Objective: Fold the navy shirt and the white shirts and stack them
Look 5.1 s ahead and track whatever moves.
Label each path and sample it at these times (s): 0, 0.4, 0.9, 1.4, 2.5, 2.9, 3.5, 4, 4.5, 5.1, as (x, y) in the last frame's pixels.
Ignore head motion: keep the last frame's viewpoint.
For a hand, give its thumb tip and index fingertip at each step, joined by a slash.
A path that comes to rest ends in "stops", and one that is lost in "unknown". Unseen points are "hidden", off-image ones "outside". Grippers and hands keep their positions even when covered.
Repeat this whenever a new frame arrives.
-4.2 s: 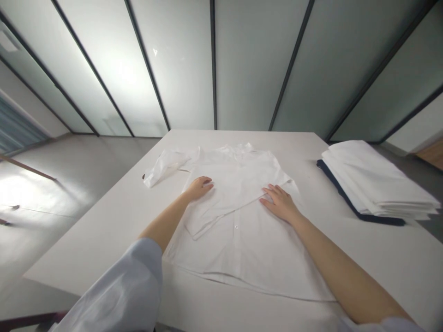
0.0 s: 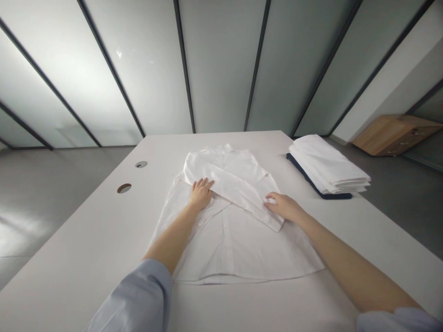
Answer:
white button-up shirt: (226, 203) (225, 202) (226, 203) (226, 203) (225, 202) (224, 202) (225, 202) (225, 203) (223, 205) (226, 225)
left hand: (208, 190)/(213, 182) (207, 191)/(204, 179) (206, 191)/(202, 182) (200, 188)/(203, 180) (205, 187)/(200, 180) (205, 186)/(198, 177) (211, 188)/(203, 177) (219, 199)/(207, 181) (216, 194)/(207, 182) (211, 189)/(205, 179)
right hand: (265, 203)/(265, 199) (273, 208)/(269, 201) (260, 194)/(258, 186) (263, 186)/(259, 188) (256, 199)/(256, 198) (259, 208)/(254, 204) (252, 196)/(250, 188) (246, 206)/(248, 189) (240, 194)/(242, 183) (240, 186)/(242, 179)

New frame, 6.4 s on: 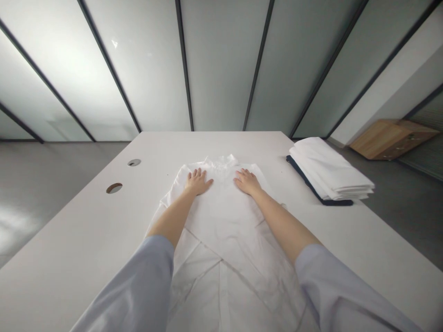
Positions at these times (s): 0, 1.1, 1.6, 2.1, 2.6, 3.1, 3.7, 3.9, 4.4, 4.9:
white button-up shirt: (222, 242) (220, 249) (220, 251) (219, 252) (219, 251) (217, 250) (220, 224) (223, 216) (218, 191) (222, 184)
left hand: (211, 181)/(204, 171) (203, 166)/(207, 171) (204, 174)/(205, 172) (217, 181)/(214, 171) (217, 181)/(198, 171) (219, 207)/(210, 193) (222, 185)/(212, 174) (219, 181)/(212, 170) (219, 199)/(208, 186) (213, 202)/(212, 196)
right hand: (236, 179)/(237, 172) (241, 169)/(237, 172) (238, 174)/(236, 171) (230, 175)/(230, 174) (234, 172)/(237, 174) (233, 172)/(235, 165) (232, 197)/(233, 190) (228, 206)/(233, 192) (228, 183)/(231, 173) (242, 209)/(243, 208)

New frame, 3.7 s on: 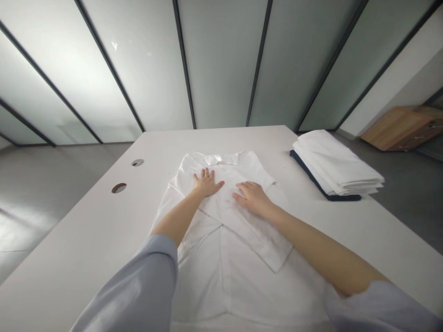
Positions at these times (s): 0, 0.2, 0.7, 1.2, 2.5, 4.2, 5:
white button-up shirt: (222, 220) (224, 213) (220, 188) (223, 181) (223, 179) stops
left hand: (223, 182)/(213, 171) (220, 178)/(213, 167) (220, 196)/(209, 183) (214, 200)/(213, 193) (216, 223)/(223, 216) (228, 218)/(225, 216) (177, 212)/(187, 205)
right hand: (233, 194)/(234, 187) (229, 203)/(235, 188) (229, 180)/(232, 170) (244, 206)/(244, 204) (235, 227)/(235, 220) (240, 219)/(234, 221) (279, 211)/(265, 204)

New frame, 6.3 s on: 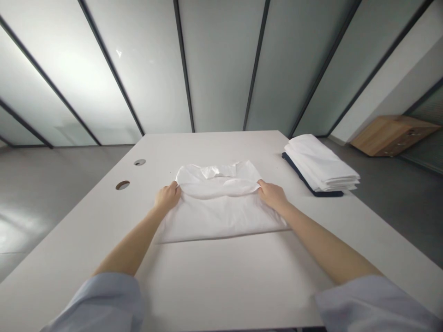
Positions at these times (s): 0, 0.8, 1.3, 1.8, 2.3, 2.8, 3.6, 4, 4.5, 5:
white button-up shirt: (221, 202) (219, 187) (219, 190) (218, 191) (221, 188) (220, 174) stops
left hand: (177, 187)/(177, 189) (180, 165)/(182, 165) (182, 164)/(178, 160) (210, 172)/(201, 167) (210, 193)/(207, 191) (218, 178)/(211, 178) (220, 184)/(209, 177) (193, 186)/(184, 178) (185, 188)/(178, 180) (196, 197)/(195, 185)
right hand: (260, 187)/(257, 187) (253, 159)/(250, 158) (254, 158)/(255, 158) (233, 169)/(236, 165) (234, 186)/(234, 185) unknown

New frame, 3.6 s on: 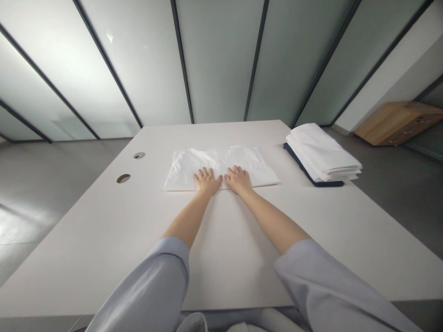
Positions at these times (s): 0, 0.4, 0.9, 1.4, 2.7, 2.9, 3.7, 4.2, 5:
white button-up shirt: (220, 168) (220, 168) (220, 168) (219, 169) (219, 180) (220, 182) (221, 183) (222, 181) (219, 166)
left hand: (221, 176)/(209, 169) (194, 178)/(185, 171) (186, 181)/(179, 173) (197, 189)/(195, 177) (198, 173)/(195, 172) (195, 172)/(191, 172) (198, 170)/(190, 161) (199, 175)/(198, 168) (189, 186)/(196, 176)
right hand: (227, 175)/(229, 169) (249, 176)/(253, 168) (260, 176)/(262, 170) (260, 174)/(258, 171) (246, 170)/(247, 175) (243, 171)/(246, 175) (246, 173)/(245, 162) (248, 176)/(243, 167) (253, 179)/(244, 173)

